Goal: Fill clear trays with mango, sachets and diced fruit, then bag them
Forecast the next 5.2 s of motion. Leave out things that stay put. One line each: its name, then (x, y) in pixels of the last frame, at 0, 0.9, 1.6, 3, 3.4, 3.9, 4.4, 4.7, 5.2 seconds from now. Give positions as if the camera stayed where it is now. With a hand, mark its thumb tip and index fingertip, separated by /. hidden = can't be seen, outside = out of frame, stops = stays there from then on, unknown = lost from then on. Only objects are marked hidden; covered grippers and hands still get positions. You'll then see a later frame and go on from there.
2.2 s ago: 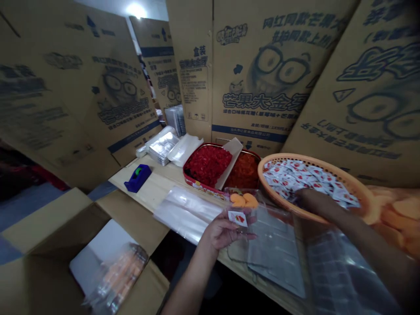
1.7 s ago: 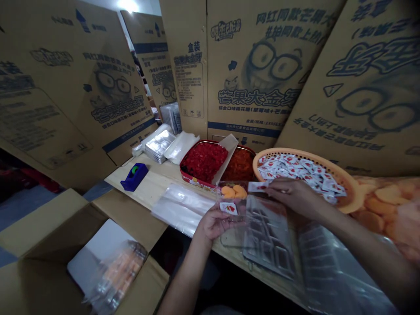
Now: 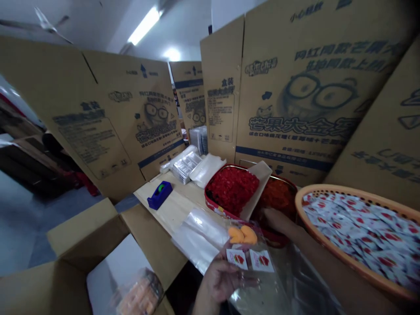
clear plastic compartment tray: (249, 265) (253, 271) (252, 267) (251, 269) (248, 264) (236, 256) (234, 252) (236, 251) (240, 256)
white sachet with red logo: (261, 261) (261, 259) (264, 260) hidden (257, 256) (244, 247) (240, 243) (242, 243) (246, 245)
orange diced fruit pieces: hidden (275, 263) (275, 276) (254, 291) (249, 285) (239, 276) (237, 271) (238, 271) (242, 275)
red diced fruit piece: hidden hidden hidden hidden hidden hidden (238, 206) (246, 226) (246, 284)
left hand: (237, 274)/(239, 243) (238, 270)/(238, 240) (240, 271)/(241, 242) (244, 271)/(244, 241) (233, 266)/(233, 238) (224, 260)/(221, 233) (222, 258)/(219, 231) (223, 256)/(220, 231) (227, 259)/(224, 234)
right hand: (267, 219)/(261, 221) (277, 277)/(278, 274) (276, 286)/(274, 285) (251, 272)/(279, 302) (259, 206)/(258, 206) (241, 211)/(237, 208) (242, 208)/(237, 207) (249, 232)/(248, 226) (254, 263)/(252, 259)

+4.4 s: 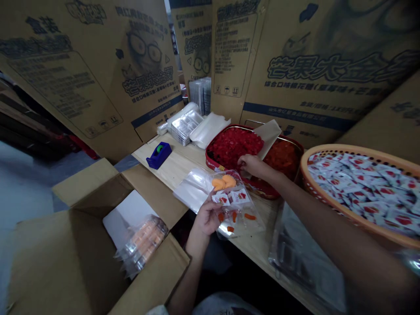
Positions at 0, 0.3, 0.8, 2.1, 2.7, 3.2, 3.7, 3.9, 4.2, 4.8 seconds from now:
clear plastic compartment tray: (234, 203) (235, 202) (239, 206) (240, 208) (248, 220) (249, 230) (253, 231) (256, 236) (259, 238) (250, 237)
white sachet with red logo: (240, 196) (242, 196) (246, 198) (249, 201) (259, 212) (260, 223) (264, 222) (269, 230) (275, 235) (263, 232)
orange diced fruit pieces: (234, 217) (236, 217) (239, 220) (243, 222) (251, 235) (250, 245) (254, 248) (253, 250) (253, 252) (252, 255)
red diced fruit piece: (240, 165) (249, 182) (242, 226) (245, 231) (253, 244) (253, 254) (257, 257) (256, 259) (255, 261) (253, 265)
left hand: (222, 208)/(219, 187) (223, 206)/(220, 187) (227, 208)/(224, 189) (230, 211)/(229, 190) (237, 221)/(235, 197) (237, 229)/(237, 208) (239, 230)/(240, 206) (244, 235)/(245, 214) (249, 240)/(251, 219) (238, 237)/(240, 214)
right hand: (243, 167)/(238, 166) (252, 186)/(250, 182) (254, 211)/(251, 209) (265, 185)/(263, 185) (281, 175)/(280, 179) (283, 177)/(279, 181) (284, 266)/(276, 248) (268, 274)/(259, 261) (258, 273)/(251, 267) (300, 205)/(296, 199)

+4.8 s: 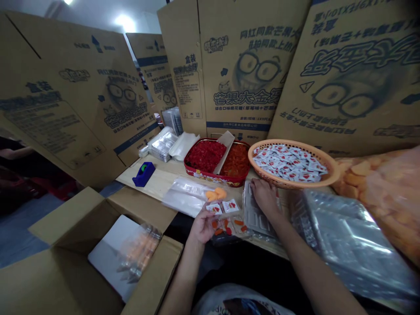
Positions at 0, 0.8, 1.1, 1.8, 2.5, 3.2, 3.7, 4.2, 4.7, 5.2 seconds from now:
clear plastic compartment tray: (223, 213) (221, 213) (221, 214) (230, 224) (257, 212) (271, 214) (276, 199) (281, 185) (299, 163) (285, 167)
white sachet with red logo: (230, 206) (228, 207) (228, 208) (245, 209) (270, 210) (284, 212) (289, 201) (294, 190) (306, 170) (295, 176)
orange diced fruit pieces: (226, 225) (223, 225) (222, 226) (236, 227) (253, 228) (265, 229) (264, 211) (264, 195) (275, 169) (264, 176)
red diced fruit piece: (228, 231) (225, 231) (224, 233) hidden hidden (262, 233) hidden hidden hidden hidden
clear plastic tray lid: (261, 212) (260, 209) (259, 207) (232, 224) (259, 217) (279, 218) (285, 201) (290, 185) (327, 160) (311, 166)
clear plastic bag: (187, 197) (187, 197) (187, 197) (187, 197) (187, 197) (198, 201) (202, 198) (207, 193) (221, 201) (230, 207)
left hand: (215, 214)/(214, 199) (212, 215)/(212, 199) (212, 215)/(212, 201) (217, 208)/(225, 204) (237, 185)/(241, 188) (207, 181)/(206, 179) unknown
right hand: (252, 183)/(251, 181) (255, 183)/(254, 180) (258, 177)/(257, 184) (214, 181)/(218, 182) (266, 202)/(262, 194) (280, 201)/(274, 194) unknown

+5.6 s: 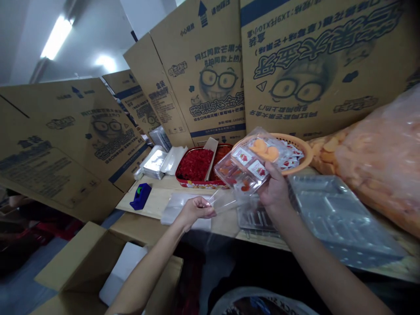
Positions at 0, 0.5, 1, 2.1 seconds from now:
clear plastic compartment tray: (249, 164) (247, 169) (246, 175) hidden
white sachet with red logo: (259, 171) (254, 175) (255, 180) hidden
orange diced fruit pieces: (236, 177) (235, 182) (234, 190) hidden
clear plastic tray lid: (249, 164) (247, 169) (246, 175) hidden
clear plastic bag: (222, 217) (220, 230) (212, 230) (216, 248)
left hand: (214, 209)/(207, 208) (209, 204)/(205, 208) (207, 201)/(204, 206) (211, 199)/(214, 199)
right hand: (265, 163)/(265, 158) (261, 167)/(262, 164) (258, 171)/(259, 167) unknown

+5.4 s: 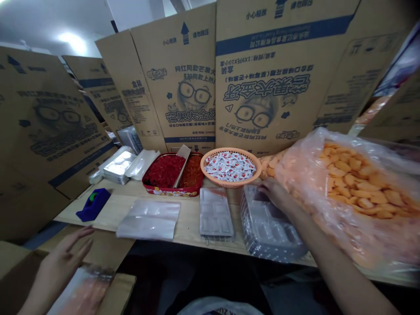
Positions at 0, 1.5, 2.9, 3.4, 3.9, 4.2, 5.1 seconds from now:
clear plastic compartment tray: (268, 220) (258, 230) (260, 226) (242, 224) (227, 225) (218, 215) (205, 215)
orange mango slice: hidden hidden (245, 190) (233, 190) (217, 193) (208, 193) (193, 191)
orange mango slice: hidden hidden hidden (362, 165) (229, 193) (217, 192) (201, 189)

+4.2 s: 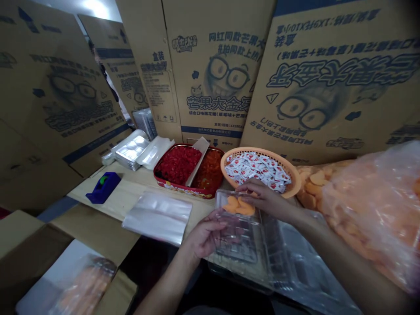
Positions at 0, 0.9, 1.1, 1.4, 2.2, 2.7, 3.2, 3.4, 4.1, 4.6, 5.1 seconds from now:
clear plastic compartment tray: (236, 229) (218, 221) (216, 222) (217, 222) (214, 218) (210, 217) (211, 219) (210, 217) (201, 212) (186, 217) (178, 215)
orange mango slice: (232, 205) (211, 197) (210, 198) (210, 198) (208, 194) (204, 194) (204, 195) (203, 194) (189, 193) (176, 198) (168, 196)
orange mango slice: (245, 207) (221, 196) (221, 197) (221, 197) (216, 191) (214, 192) (214, 193) (213, 192) (198, 190) (185, 195) (177, 193)
white sachet with red logo: hidden hidden hidden (254, 173) (210, 211) (205, 210) (205, 211) (204, 211) (193, 209) (177, 215) (170, 213)
white sachet with red logo: hidden hidden hidden hidden hidden hidden hidden (236, 191) (211, 203) (193, 210) (186, 206)
left hand: (226, 226)/(229, 209) (211, 223)/(213, 205) (210, 224)/(212, 204) (210, 222)/(213, 204) (211, 225)/(211, 202) (206, 224)/(206, 201) (206, 224)/(205, 202) (205, 224)/(205, 201) (195, 221)/(192, 201) (177, 223)/(177, 202) (166, 216)/(168, 200)
right hand: (242, 196)/(237, 194) (255, 189)/(250, 184) (257, 185)/(250, 185) (253, 175)/(252, 173) (219, 193)/(216, 193) unknown

